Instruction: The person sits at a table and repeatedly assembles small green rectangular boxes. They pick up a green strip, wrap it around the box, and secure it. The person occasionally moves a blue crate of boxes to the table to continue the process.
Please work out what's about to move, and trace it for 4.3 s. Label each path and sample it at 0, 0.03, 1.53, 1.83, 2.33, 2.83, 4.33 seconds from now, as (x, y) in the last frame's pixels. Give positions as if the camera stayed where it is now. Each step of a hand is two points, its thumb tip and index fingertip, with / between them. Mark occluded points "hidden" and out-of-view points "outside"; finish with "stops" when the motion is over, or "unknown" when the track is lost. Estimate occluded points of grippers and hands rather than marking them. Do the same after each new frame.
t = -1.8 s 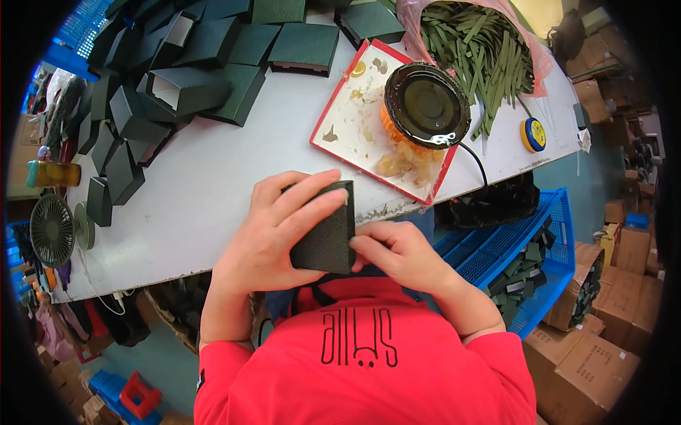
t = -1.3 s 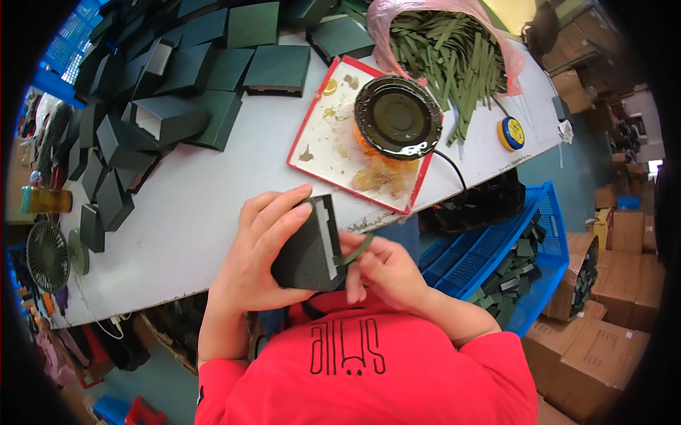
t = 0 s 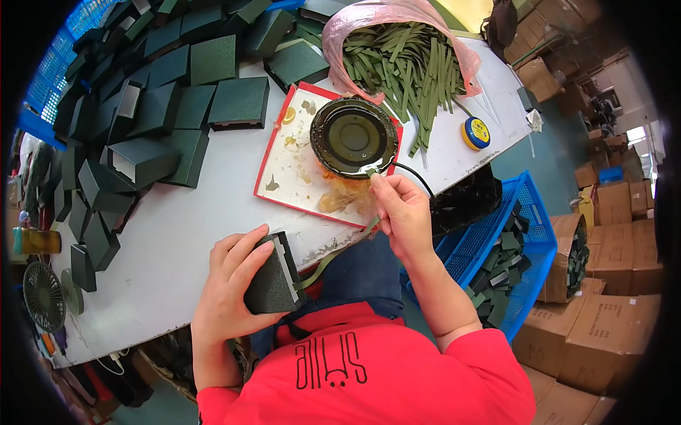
dark green rectangular box: (273, 276) (273, 276) (288, 297) (282, 294) (282, 291) (275, 281) (193, 253)
olive green ribbon strip: (340, 251) (340, 251) (324, 307) (359, 297) (335, 284) (322, 270) (153, 232)
left hand: (281, 305)/(272, 246) (281, 305)/(272, 246) (288, 323)/(302, 264) (283, 323)/(295, 262) (280, 320)/(293, 260) (279, 308)/(286, 253) (159, 259)/(156, 273)
right hand: (377, 176)/(374, 189) (377, 176)/(374, 190) (312, 271)/(325, 276) (326, 251)/(314, 253) (328, 254)/(333, 247) (338, 238)/(332, 232) (442, 135)/(442, 133)

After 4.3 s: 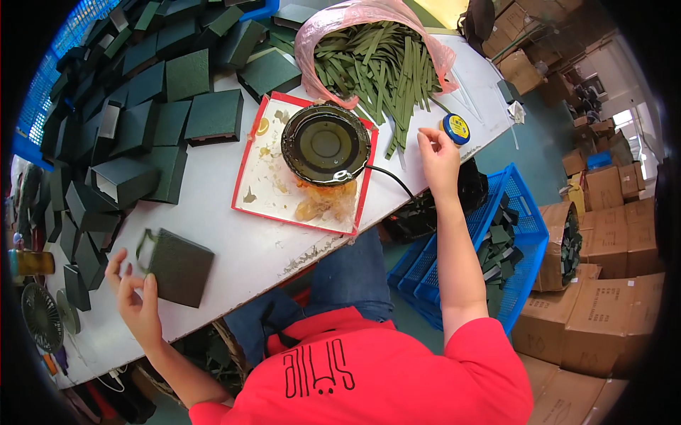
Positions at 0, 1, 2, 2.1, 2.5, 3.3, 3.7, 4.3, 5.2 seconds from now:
dark green rectangular box: (179, 268) (196, 270) stops
olive green ribbon strip: (139, 250) (196, 280) (200, 278) (200, 278) (200, 278) (202, 276) (206, 277) (207, 278) (201, 277)
left hand: (147, 276)/(145, 290) (218, 301)/(198, 248) (220, 298)/(200, 249) (221, 298)/(202, 250) (224, 297)/(204, 249) (226, 296)/(206, 247) stops
right hand: (419, 134)/(420, 132) (406, 122)/(409, 123) (415, 143)/(417, 133) (413, 147)/(414, 136) (414, 142)/(414, 140) (418, 138)/(422, 144) (416, 153)/(411, 127) (419, 140)/(412, 131) (405, 141)/(407, 138)

